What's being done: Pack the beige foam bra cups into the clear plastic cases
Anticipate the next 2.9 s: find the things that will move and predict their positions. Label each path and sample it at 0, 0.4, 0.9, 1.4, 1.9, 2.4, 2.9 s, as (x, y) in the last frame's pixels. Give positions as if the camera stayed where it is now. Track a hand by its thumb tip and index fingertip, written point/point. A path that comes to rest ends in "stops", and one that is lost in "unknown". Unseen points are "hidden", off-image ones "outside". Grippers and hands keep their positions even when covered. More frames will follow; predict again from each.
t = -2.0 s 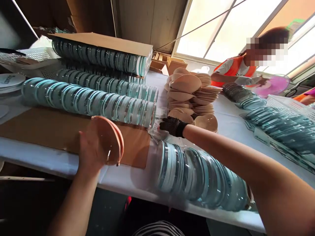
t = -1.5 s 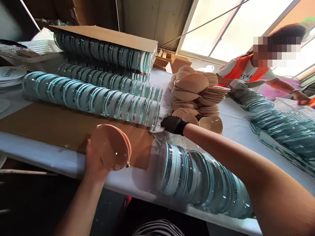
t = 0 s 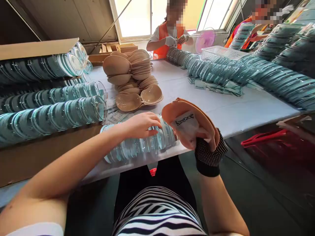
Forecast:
beige foam bra cup pair: (190, 123) (190, 129) (181, 127) (176, 121) (176, 122) (179, 118) hidden
white printed sachet: (188, 125) (183, 132) (179, 135) hidden hidden hidden hidden
row of clear round plastic cases: (139, 141) (154, 137) (152, 140) (152, 140) (150, 140) (160, 136) (151, 133)
left hand: (158, 133)/(163, 131) (176, 127)/(170, 119) (173, 133)/(173, 107) (172, 134)/(175, 109) (172, 134)/(173, 118) (177, 128)/(172, 123) (121, 113)/(123, 116)
right hand: (198, 135)/(200, 122) (197, 141)/(200, 127) (183, 131)/(184, 122) (181, 131)/(182, 125) (179, 138)/(176, 136) (179, 137)/(178, 134) (152, 95)/(144, 87)

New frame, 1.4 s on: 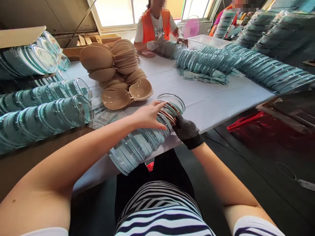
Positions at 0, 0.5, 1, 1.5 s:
row of clear round plastic cases: (146, 136) (143, 137) (153, 132) (144, 130)
left hand: (165, 129)/(166, 103) (165, 129)/(165, 112) (170, 122)/(164, 117) (108, 113)/(111, 116)
right hand: (174, 124)/(174, 118) (172, 131)/(169, 130) (172, 131)/(171, 128) (141, 90)/(132, 82)

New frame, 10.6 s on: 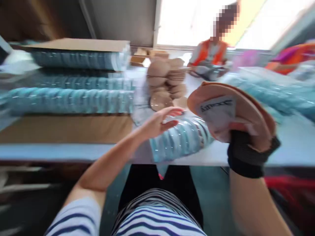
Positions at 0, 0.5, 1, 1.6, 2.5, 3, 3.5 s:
beige foam bra cup pair: hidden (232, 155) (216, 158) (211, 149) (198, 140) (196, 142) (201, 143)
white printed sachet: hidden (224, 154) (216, 155) (205, 155) hidden hidden hidden
row of clear round plastic cases: (181, 138) (187, 143) (191, 143) (192, 143) (193, 142) stops
left hand: (182, 120)/(188, 110) (193, 136)/(198, 135) (198, 138)/(196, 138) (198, 146)/(207, 120) (197, 148)/(208, 129) (202, 148)/(202, 142) (206, 149)/(202, 148)

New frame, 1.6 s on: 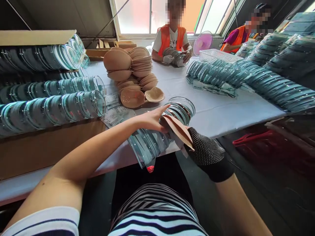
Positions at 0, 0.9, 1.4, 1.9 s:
beige foam bra cup pair: (179, 131) (169, 125) (168, 127) (171, 128)
left hand: (167, 132)/(172, 104) (167, 134)/(174, 113) (171, 132)/(170, 127) (174, 133)/(171, 132)
right hand: (186, 141)/(183, 126) (173, 133)/(175, 132) (174, 137)/(173, 138) (172, 135)/(171, 138)

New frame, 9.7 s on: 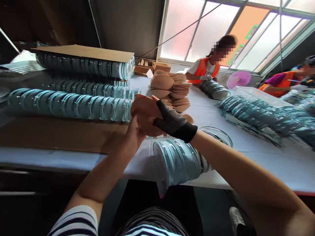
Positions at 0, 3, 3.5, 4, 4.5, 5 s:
beige foam bra cup pair: (148, 115) (118, 118) (150, 128) (156, 124) (158, 125) (158, 126)
white printed sachet: hidden (146, 106) (149, 127) (158, 122) (158, 124) (158, 125)
right hand: (153, 114)/(153, 95) (142, 96)/(145, 102) (140, 113)/(140, 107) (166, 134)/(172, 117) (169, 126)/(179, 103) (175, 127)/(177, 106)

